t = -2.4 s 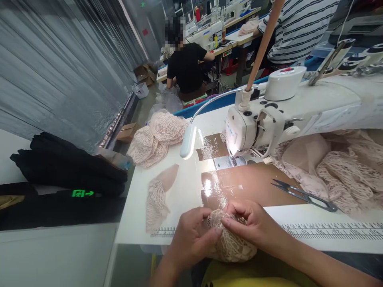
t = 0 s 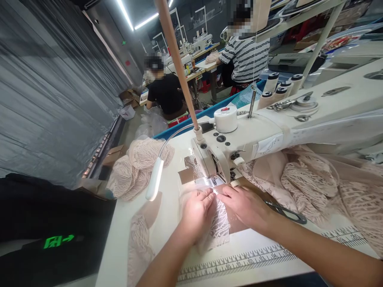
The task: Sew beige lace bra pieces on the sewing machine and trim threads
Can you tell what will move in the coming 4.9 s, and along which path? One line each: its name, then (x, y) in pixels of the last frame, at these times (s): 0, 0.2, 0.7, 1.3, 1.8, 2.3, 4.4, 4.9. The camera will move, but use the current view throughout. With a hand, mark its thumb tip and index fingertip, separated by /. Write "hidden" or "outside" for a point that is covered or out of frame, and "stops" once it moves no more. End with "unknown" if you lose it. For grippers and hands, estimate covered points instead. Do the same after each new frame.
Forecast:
beige lace bra cup with mesh: (209, 219) (206, 207) (201, 195) (202, 199) (198, 195) (194, 194) (139, 243) (139, 243)
beige lace bra piece: (141, 239) (141, 239) (141, 239) (141, 239) (141, 239) (141, 239) hidden (223, 244)
left hand: (214, 201)/(220, 194) (215, 196)/(220, 190) (211, 209)/(221, 212) (216, 196)/(222, 194) (212, 189)/(217, 185) (207, 190)/(209, 180) unknown
right hand: (232, 196)/(224, 201) (232, 195)/(220, 195) (232, 191)/(219, 190) (231, 194)/(219, 194) (233, 196)/(218, 192) (229, 193)/(216, 189) unknown

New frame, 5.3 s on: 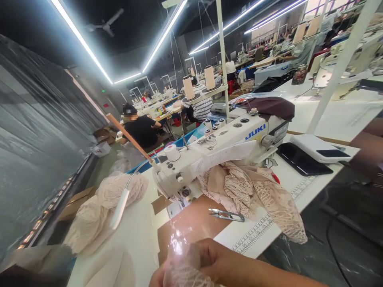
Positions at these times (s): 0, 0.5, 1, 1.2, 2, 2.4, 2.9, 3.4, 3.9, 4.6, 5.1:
beige lace bra piece: (187, 269) (190, 276) (183, 272) (185, 276) outside outside (189, 286) (138, 247) (173, 227) (173, 218) (170, 217)
right hand: (199, 284)/(197, 271) (195, 253)/(195, 260) (191, 250)/(200, 258) (190, 261)/(200, 264) (185, 255)/(195, 266) (184, 252)/(189, 259) (183, 250)/(193, 257) (196, 215)/(198, 220) (196, 218)/(188, 220) (199, 211)/(187, 210) (200, 212)/(187, 212)

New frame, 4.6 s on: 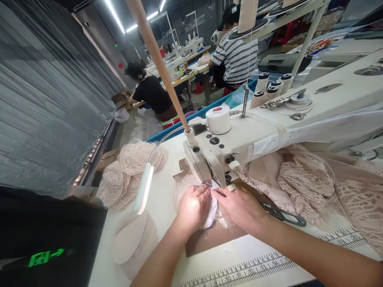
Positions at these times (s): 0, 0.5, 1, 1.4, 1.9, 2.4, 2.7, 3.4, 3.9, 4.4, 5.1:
beige lace bra piece: (199, 201) (196, 198) (194, 204) (209, 238) (210, 237) (219, 239) (221, 238) (208, 222) (200, 219) stops
left hand: (210, 196)/(215, 191) (206, 193)/(210, 186) (202, 213)/(210, 204) (198, 208)/(200, 197) (191, 200)/(177, 201) (215, 221)/(220, 215) (215, 212)/(217, 198) (202, 206)/(212, 197) (210, 220)/(211, 226) (213, 227)/(222, 221) (216, 229)/(224, 221)
right hand: (230, 197)/(213, 192) (231, 199)/(214, 195) (230, 200)/(213, 197) (229, 210)/(220, 215) (233, 207)/(222, 214) (229, 205)/(225, 210) (230, 201)/(219, 202) (225, 200)/(222, 205) (236, 212)/(229, 216) (246, 230)/(229, 227) (243, 229)/(229, 229)

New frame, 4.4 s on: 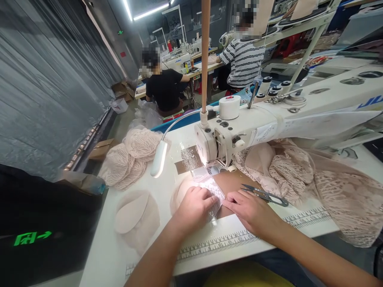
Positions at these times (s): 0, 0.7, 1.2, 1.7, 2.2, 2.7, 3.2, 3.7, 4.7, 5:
beige lace bra piece: (199, 198) (198, 198) (197, 197) (197, 195) (194, 184) (190, 178) (187, 175) (187, 176) (204, 203) (204, 203)
left hand: (211, 204)/(219, 200) (213, 207)/(221, 201) (212, 205)/(221, 199) (209, 202)/(218, 190) (201, 189)/(213, 178) (204, 185)/(213, 179) (202, 177)/(210, 172) (198, 178)/(202, 171) (211, 188)/(214, 180) (209, 189)/(213, 178)
right hand: (239, 207)/(224, 206) (237, 206)/(225, 207) (234, 199)/(226, 203) (233, 198)/(227, 203) (225, 189)/(219, 191) (223, 184)/(212, 183) (224, 181)/(210, 179) (224, 180)/(211, 179) (222, 181)/(218, 187) (223, 182)/(215, 183)

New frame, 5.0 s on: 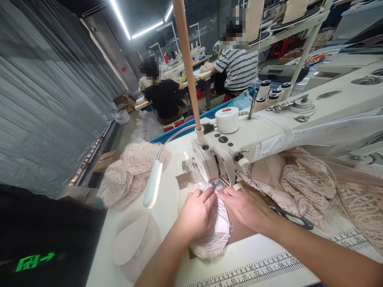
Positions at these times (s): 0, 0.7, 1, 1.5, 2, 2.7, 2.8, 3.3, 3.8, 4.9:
beige lace bra piece: (209, 225) (203, 206) (201, 202) (198, 199) (196, 201) (197, 198) stops
left hand: (214, 208)/(218, 194) (207, 200)/(217, 191) (209, 201)/(217, 192) (210, 198)/(214, 190) (214, 207)/(219, 199) (216, 204)/(218, 194) (216, 204)/(218, 193) (217, 219)/(216, 200) (209, 218)/(217, 211) (216, 204)/(219, 195)
right hand: (229, 199)/(220, 200) (230, 199)/(216, 194) (230, 198)/(218, 197) (230, 198)/(216, 195) (228, 198)/(216, 197) (231, 199)/(216, 194) (231, 199)/(216, 194) (228, 196)/(218, 194) (220, 201)/(222, 208) (232, 210)/(220, 209)

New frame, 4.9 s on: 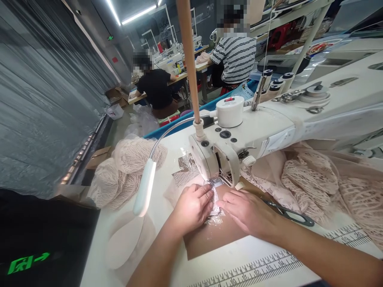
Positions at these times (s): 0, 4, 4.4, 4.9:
beige lace bra cup with mesh: (128, 244) (228, 262) (222, 239) (227, 236)
beige lace bra piece: (194, 196) (170, 188) stops
left hand: (215, 203)/(217, 193) (206, 228)/(208, 206) (205, 195)/(207, 203) (218, 206)/(222, 203)
right hand: (231, 207)/(218, 207) (229, 210)/(231, 217) (225, 208)/(232, 216) (227, 199)/(221, 202)

